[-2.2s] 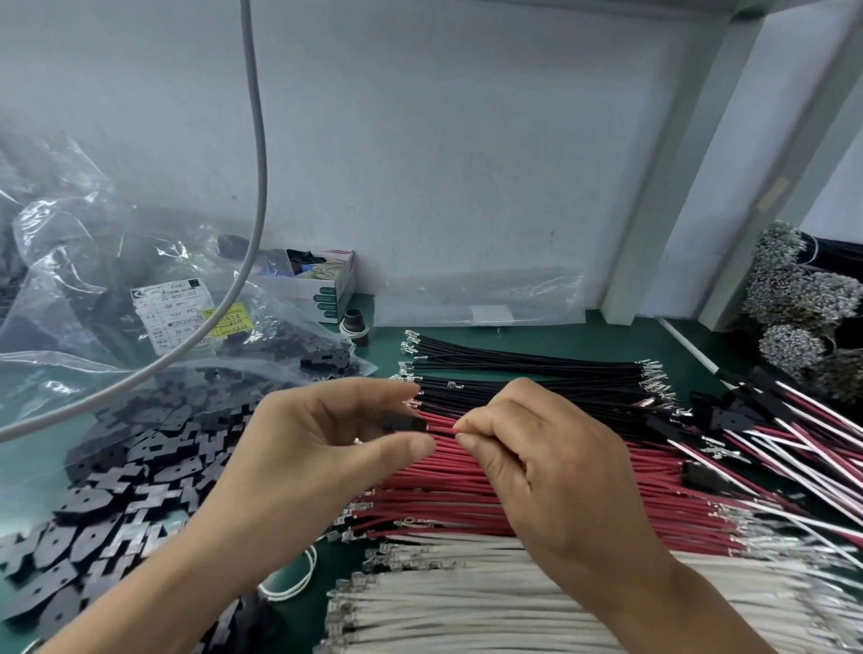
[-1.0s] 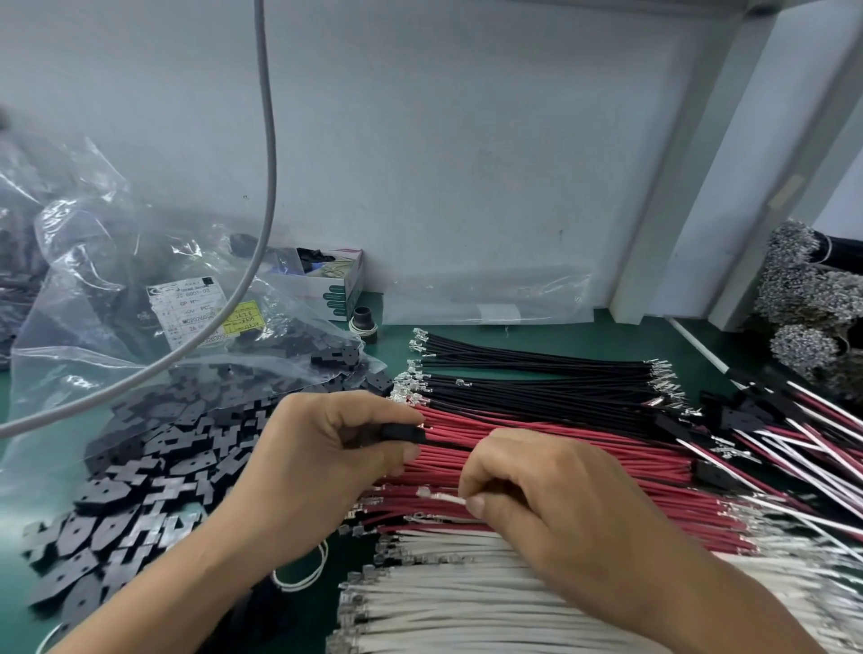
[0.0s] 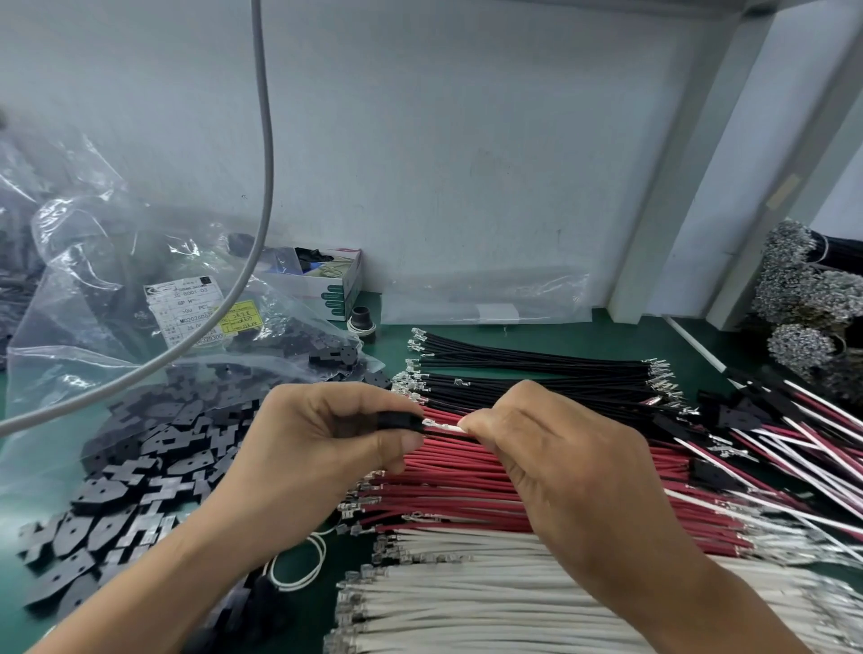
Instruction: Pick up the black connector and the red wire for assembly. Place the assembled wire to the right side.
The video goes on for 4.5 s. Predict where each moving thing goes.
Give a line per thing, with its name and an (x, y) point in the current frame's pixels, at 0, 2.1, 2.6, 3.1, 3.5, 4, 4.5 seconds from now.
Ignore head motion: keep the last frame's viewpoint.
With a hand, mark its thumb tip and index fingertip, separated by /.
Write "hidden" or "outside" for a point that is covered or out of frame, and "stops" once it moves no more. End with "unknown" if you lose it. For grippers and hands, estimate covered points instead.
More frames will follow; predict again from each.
black plastic connector: (396, 422) (378, 382) hidden hidden hidden hidden hidden
white wire: (450, 429) (446, 386) hidden hidden hidden hidden hidden
black plastic connector: hidden hidden hidden hidden (321, 383) (347, 374) (366, 395)
left hand: (415, 446)/(420, 406) (365, 389)/(378, 357) unknown
right hand: (489, 441)/(471, 424) (494, 406)/(485, 392) unknown

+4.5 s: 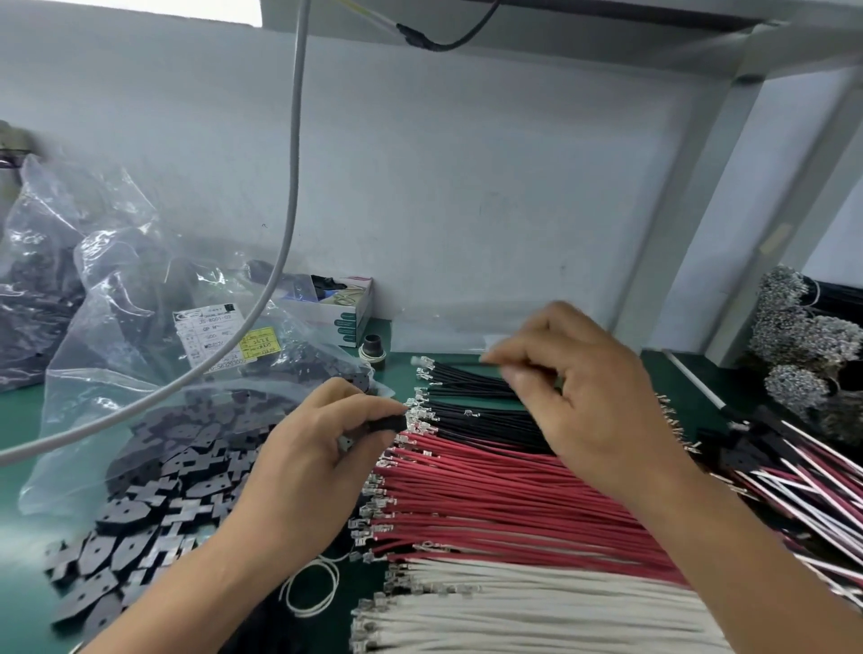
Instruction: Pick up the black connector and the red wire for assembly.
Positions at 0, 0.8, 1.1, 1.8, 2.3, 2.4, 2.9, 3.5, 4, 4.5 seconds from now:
black plastic connector: (382, 425) (404, 451) (409, 453) (435, 458) (434, 456) (432, 458) (428, 468) (427, 466) (431, 471) (429, 474)
black wire: (539, 371) (476, 452) (475, 457) (484, 462) (477, 457) (477, 459) (473, 470) (465, 468) (465, 474) (463, 475)
left hand: (389, 434)/(408, 411) (409, 470)/(433, 448) (419, 469)/(436, 445) (434, 473)/(450, 432) (429, 472)/(445, 437) (428, 475)/(442, 441) (428, 484)/(445, 452) (428, 484)/(448, 454) (430, 484)/(449, 464) (432, 487)/(451, 465)
right hand: (509, 358)/(488, 351) (505, 454)/(488, 449) (503, 453)/(489, 456) (505, 459)/(506, 476) (504, 457)/(486, 451) (499, 458)/(481, 455) (492, 461)/(479, 463) (482, 464)/(472, 467) (481, 469)/(476, 473) (473, 467)/(473, 479)

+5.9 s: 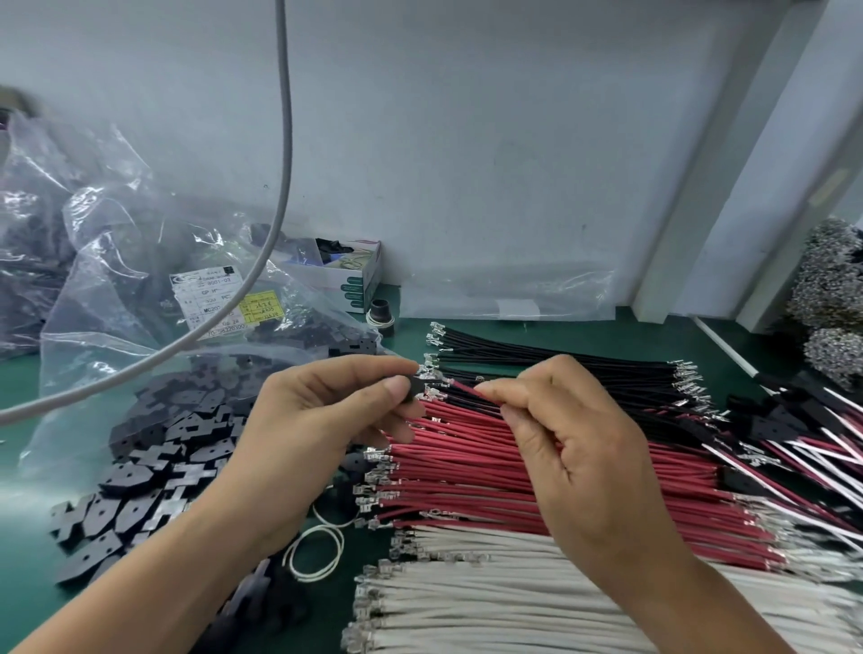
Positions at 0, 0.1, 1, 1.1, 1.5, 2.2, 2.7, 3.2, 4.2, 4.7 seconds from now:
black plastic connector: (411, 387) (410, 386) (413, 404) (415, 405) (412, 407) (428, 420) (438, 424) (429, 428) stops
black wire: (465, 402) (461, 402) hidden hidden hidden (468, 433) (483, 436) hidden hidden hidden
red wire: (468, 390) (466, 398) (472, 412) (474, 411) (472, 415) (469, 427) (487, 424) (511, 440) hidden hidden
white wire: hidden hidden hidden hidden hidden hidden hidden (495, 560) (471, 429) (678, 473)
left hand: (399, 390)/(412, 368) (397, 390)/(413, 372) (408, 397)/(421, 392) (410, 402)/(421, 395) (402, 394)/(425, 395) (440, 440)/(449, 405) (445, 436)/(456, 412) (441, 444)/(449, 416) (437, 440)/(442, 406) (446, 447)/(455, 414)
right hand: (509, 402)/(481, 380) (503, 412)/(477, 396) (506, 406)/(487, 411) (508, 403)/(491, 409) (504, 406)/(496, 407) (491, 424)/(486, 428) (494, 428)/(500, 424) (486, 556)/(483, 543) (491, 426)/(482, 426) (493, 426)/(487, 428)

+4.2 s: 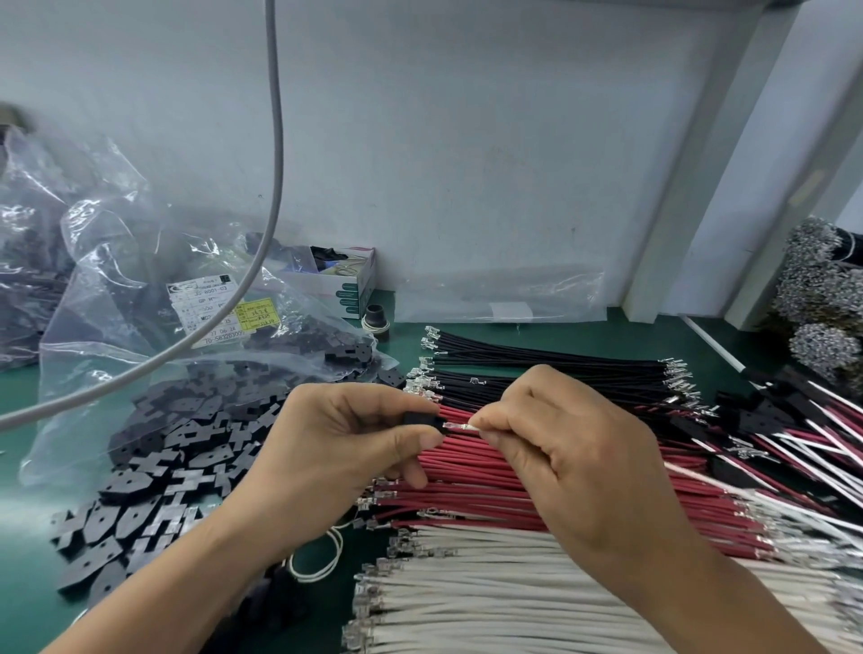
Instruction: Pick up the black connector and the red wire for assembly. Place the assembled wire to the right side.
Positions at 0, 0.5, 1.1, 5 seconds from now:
white wire: (465, 427) (665, 465) (669, 480) hidden
left hand: (432, 439)/(437, 406) (441, 446)/(449, 413) (440, 450)/(452, 421) unknown
right hand: (485, 424)/(476, 424) (487, 425)/(481, 427) (471, 416)/(489, 437) unknown

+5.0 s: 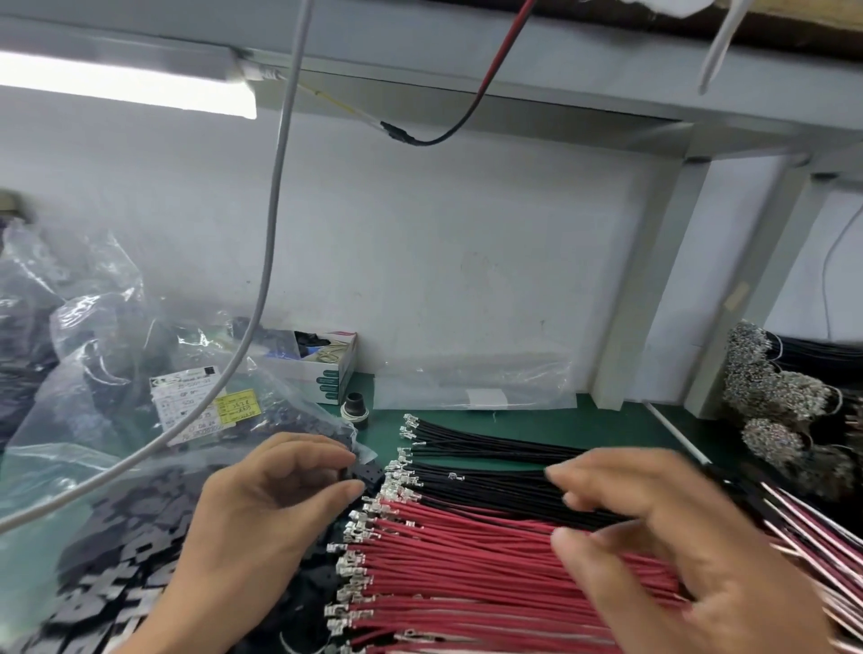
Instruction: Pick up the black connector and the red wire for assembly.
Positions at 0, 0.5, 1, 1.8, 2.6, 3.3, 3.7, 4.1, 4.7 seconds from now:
black plastic connector: hidden (346, 481) (345, 482) (355, 490) (395, 521) (407, 543) (402, 535) (402, 545) (362, 494)
black wire: hidden hidden hidden (499, 425) (451, 505) (442, 542) (439, 535) (436, 542) (442, 497)

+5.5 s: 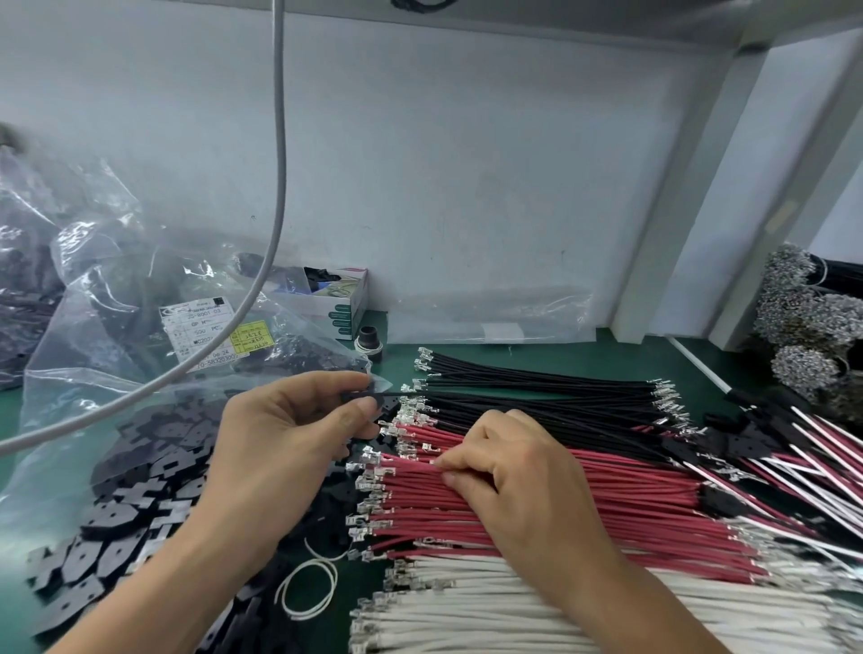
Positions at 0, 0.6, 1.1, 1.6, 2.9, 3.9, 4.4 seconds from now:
black plastic connector: (359, 398) (384, 406) (389, 412) (397, 421) (408, 448) (402, 448) (410, 455)
black wire: (485, 398) hidden hidden hidden hidden (535, 470) (544, 480)
red wire: (421, 467) (531, 453) (447, 432) (452, 430) (446, 458) (563, 460) (563, 462)
left hand: (370, 407)/(370, 383) (371, 400)/(391, 396) (393, 404)/(400, 408) (396, 414)/(409, 412) (426, 470)/(431, 431) (423, 462)/(425, 428) (429, 472)/(434, 441)
right hand: (435, 469)/(427, 456) (473, 429)/(463, 384) (455, 445)/(434, 420) (468, 437)/(458, 429) (456, 453)/(466, 465) (437, 612)/(432, 555) outside

